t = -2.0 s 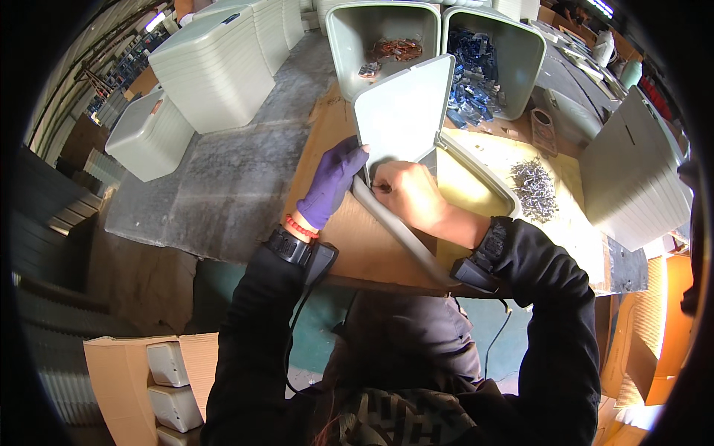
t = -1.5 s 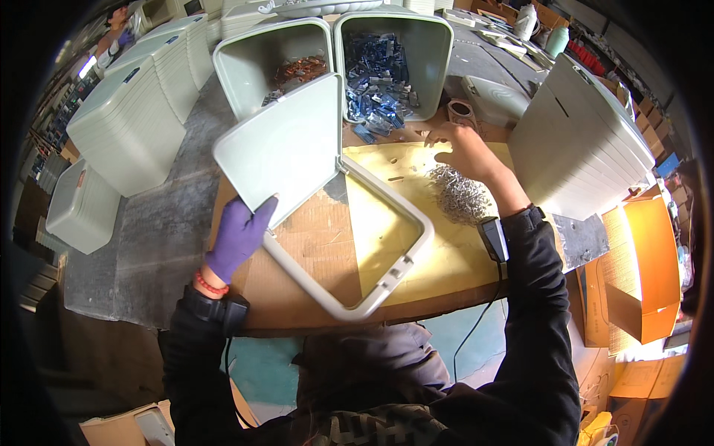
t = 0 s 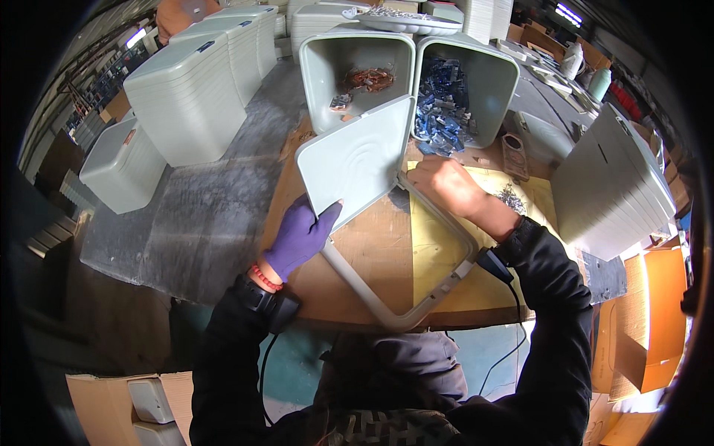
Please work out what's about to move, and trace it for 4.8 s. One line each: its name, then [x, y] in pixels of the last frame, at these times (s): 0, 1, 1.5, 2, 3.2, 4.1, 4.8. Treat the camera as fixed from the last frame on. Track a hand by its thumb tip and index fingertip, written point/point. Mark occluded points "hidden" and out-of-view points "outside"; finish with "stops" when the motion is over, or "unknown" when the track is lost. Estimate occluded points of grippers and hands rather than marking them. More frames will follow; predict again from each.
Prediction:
grey hinged bin lid with frame: [374, 201] [371, 201] [371, 198] [373, 199] [345, 180] [334, 220] [294, 237]
left hand: [338, 207]/[338, 201] [340, 210]/[338, 203] [341, 208]/[339, 200] [344, 212]/[342, 204] [411, 303]/[377, 243] [342, 338]/[327, 291] [307, 301]/[288, 262]
right hand: [421, 188]/[416, 180] [404, 178]/[406, 173] [411, 186]/[409, 182] [405, 172]/[418, 145] [399, 282]/[387, 242] [358, 335]/[342, 267] [663, 174]/[673, 171]

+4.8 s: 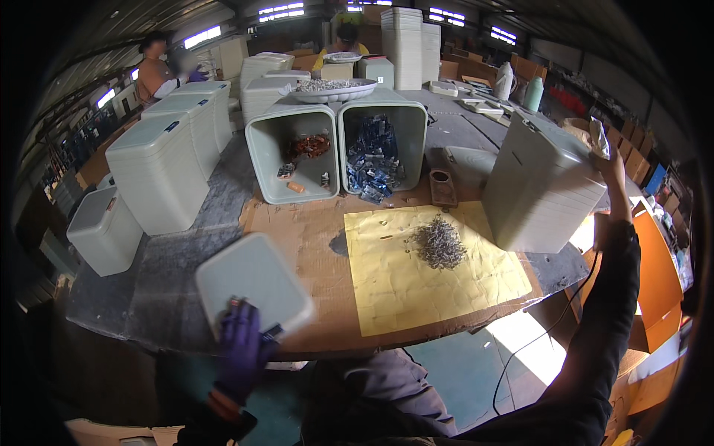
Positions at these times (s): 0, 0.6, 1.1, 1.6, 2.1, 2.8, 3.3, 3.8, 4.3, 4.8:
grey hinged bin lid with frame: [254, 288] [191, 284] stops
grey hinged bin lid with frame: hidden [458, 179] [304, 281] [317, 271] [316, 269] [314, 261] [313, 261] [312, 262] [311, 269] [307, 270]
blue plastic latch button: [271, 332] [235, 317] [205, 303] stops
left hand: [273, 342]/[253, 310] [241, 305]/[218, 252] [270, 278]/[271, 276] [286, 283]/[284, 274] [293, 290]/[287, 279] [290, 288]/[286, 280] [287, 288]/[285, 279] [286, 287]/[285, 280] [291, 293]/[287, 283] [277, 282]/[276, 277]
right hand: [592, 151]/[604, 142] [527, 141]/[524, 125] [391, 230]/[385, 222] [411, 242]/[417, 234] [353, 267]/[351, 261] [296, 297]/[289, 291] [296, 308]/[296, 306] [302, 312]/[302, 309] [356, 251]/[360, 241] [387, 247]/[390, 240]

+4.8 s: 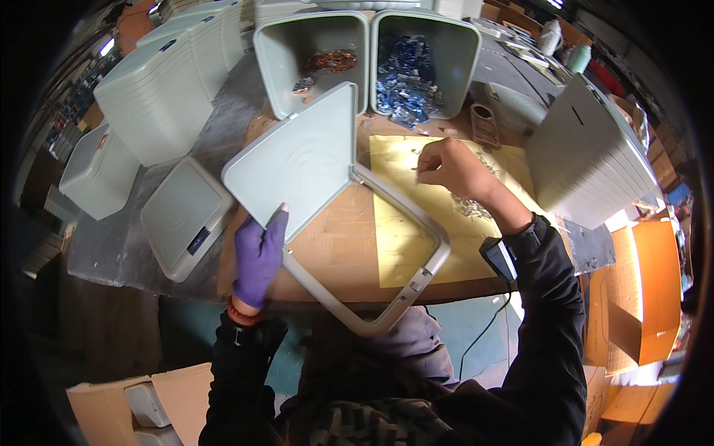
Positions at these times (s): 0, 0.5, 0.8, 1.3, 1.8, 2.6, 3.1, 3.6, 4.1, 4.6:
grey hinged bin lid with frame: [321, 201] [323, 201] [323, 201] [331, 196] [315, 165] [313, 171] [313, 167] [337, 202] [303, 175] [322, 223]
blue plastic latch button: hidden hidden hidden hidden hidden [377, 249] [363, 256] [347, 264] [330, 272] [350, 275]
left hand: [283, 214]/[282, 208] [290, 215]/[289, 208] [289, 215]/[289, 208] [300, 223]/[297, 216] [274, 173]/[259, 151] [272, 237]/[253, 200] [398, 299]/[363, 236] [318, 310]/[297, 276] [348, 226]/[318, 140] [353, 314]/[323, 261]
right hand: [420, 181]/[423, 173] [365, 173]/[363, 171] [364, 172]/[364, 167] [361, 170]/[370, 158] [400, 120]/[405, 110] [378, 249]/[384, 233] [380, 267]/[383, 223] [318, 339]/[314, 269] [372, 289]/[374, 214] [387, 289]/[406, 208]

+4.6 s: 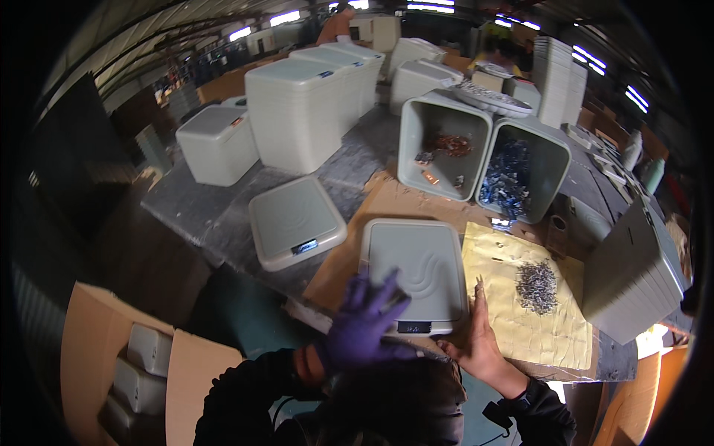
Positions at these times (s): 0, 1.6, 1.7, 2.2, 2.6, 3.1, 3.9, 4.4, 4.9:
grey hinged bin lid with frame: [414, 275] [293, 216] stops
grey hinged bin lid with frame: hidden [568, 277] [540, 292] [430, 267] [433, 257] [439, 258] [446, 253] [440, 251] [440, 249]
blue plastic latch button: [414, 327] [299, 238] stops
left hand: [409, 355]/[403, 305] [387, 285]/[375, 208] [406, 303]/[395, 212] [402, 250]/[399, 246] [406, 253]/[405, 249] [412, 261]/[408, 254] [413, 249]/[414, 235] stops
right hand: [441, 347]/[481, 286] [614, 250]/[612, 225] [614, 250]/[612, 225] [524, 255]/[525, 241] [524, 269]/[519, 260] [513, 259]/[514, 257] [408, 277]/[407, 275] [413, 283]/[417, 279] [410, 281]/[413, 280]

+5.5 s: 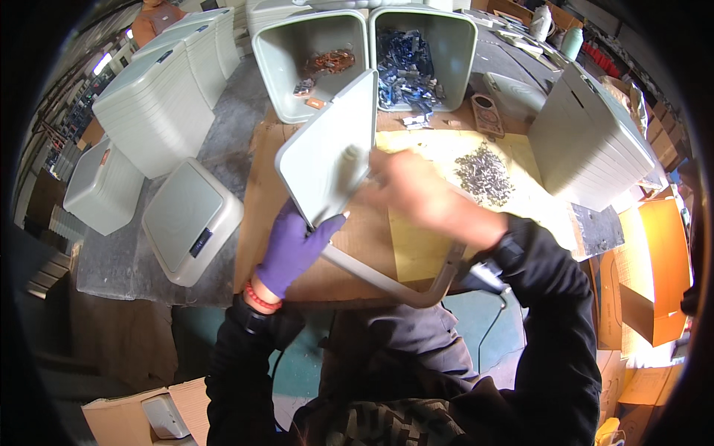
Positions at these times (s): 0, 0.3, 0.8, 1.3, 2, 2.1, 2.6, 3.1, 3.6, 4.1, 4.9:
grey hinged bin lid with frame: [348, 184] [341, 187] [341, 188] [345, 187] [346, 185] [344, 185] [343, 187] [321, 178] [316, 162] [315, 167] [346, 194]
blue plastic latch button: hidden hidden hidden hidden hidden hidden hidden hidden [386, 204] [364, 264] hidden
left hand: [337, 220]/[330, 200] [308, 201]/[305, 194] [312, 204]/[309, 197] [316, 204]/[311, 195] [317, 203]/[312, 195] [317, 203]/[311, 197] [315, 202]/[309, 194] [285, 187]/[259, 164] [348, 293]/[352, 267] [371, 302]/[338, 242] [349, 343]/[326, 290]
right hand: [371, 197]/[382, 172] [453, 169]/[451, 162] [427, 171]/[425, 162] [374, 158]/[375, 154] [375, 159]/[377, 156] [375, 160]/[374, 156] [384, 169]/[383, 165] [415, 128]/[406, 112] [399, 212]/[390, 198] [384, 270]/[372, 252] [348, 351]/[330, 301]

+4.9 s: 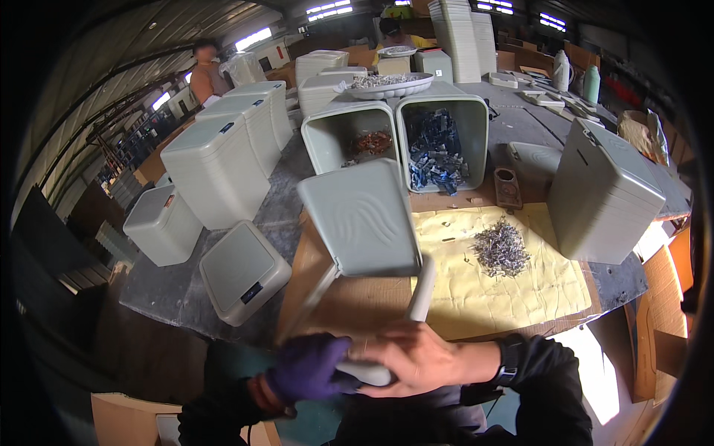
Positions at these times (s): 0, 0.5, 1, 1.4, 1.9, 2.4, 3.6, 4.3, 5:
grey hinged bin lid with frame: [370, 268] [362, 274] [363, 278] [362, 272] [373, 289] [291, 266] [241, 262] stops
grey hinged bin lid with frame: hidden hidden hidden hidden hidden hidden hidden [504, 240] [381, 261]
blue plastic latch button: hidden hidden hidden [372, 355] [394, 338] [322, 313] [259, 281] [249, 284] [249, 284]
left hand: [364, 386]/[350, 341] [367, 380]/[343, 357] [365, 373]/[355, 348] [382, 384]/[383, 319] [376, 351]/[374, 325] [310, 331]/[278, 302] [250, 305]/[221, 283] [326, 318]/[295, 252] [351, 262]/[351, 256]
right hand: [359, 388]/[347, 344] [361, 388]/[367, 325] [373, 385]/[375, 323] [399, 371]/[403, 311] [426, 347]/[443, 275] [431, 351]/[437, 297] [618, 189]/[619, 153] [532, 234]/[527, 209] [480, 230]/[476, 220]

